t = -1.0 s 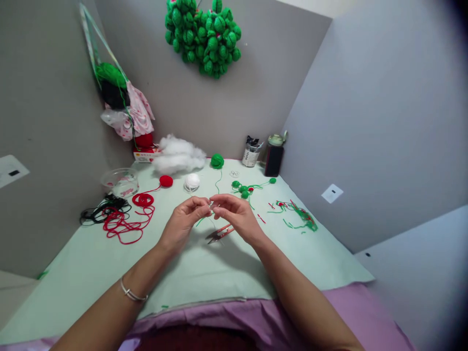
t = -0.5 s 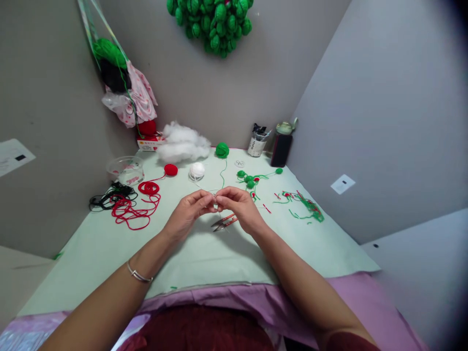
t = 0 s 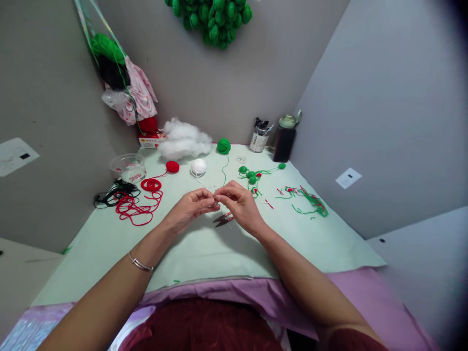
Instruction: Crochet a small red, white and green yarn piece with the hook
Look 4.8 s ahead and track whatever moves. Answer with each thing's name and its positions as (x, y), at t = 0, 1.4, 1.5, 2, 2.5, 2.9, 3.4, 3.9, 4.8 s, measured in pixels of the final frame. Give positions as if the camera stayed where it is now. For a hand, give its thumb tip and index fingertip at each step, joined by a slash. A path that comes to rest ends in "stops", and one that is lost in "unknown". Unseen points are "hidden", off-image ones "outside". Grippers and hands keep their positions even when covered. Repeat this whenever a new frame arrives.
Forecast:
left hand: (218, 199)/(213, 201) (212, 195)/(208, 190) (209, 194)/(205, 185) (216, 194)/(216, 199) (216, 197)/(217, 201) (217, 198)/(217, 202) (217, 198)/(217, 203) (217, 201)/(215, 204) (215, 196)/(212, 199)
right hand: (216, 196)/(213, 198) (214, 196)/(214, 190) (213, 196)/(214, 191) (211, 200)/(209, 194) (211, 202)/(207, 198) (211, 204)/(207, 200) (210, 203)/(207, 200) (209, 203)/(208, 200) (214, 197)/(216, 198)

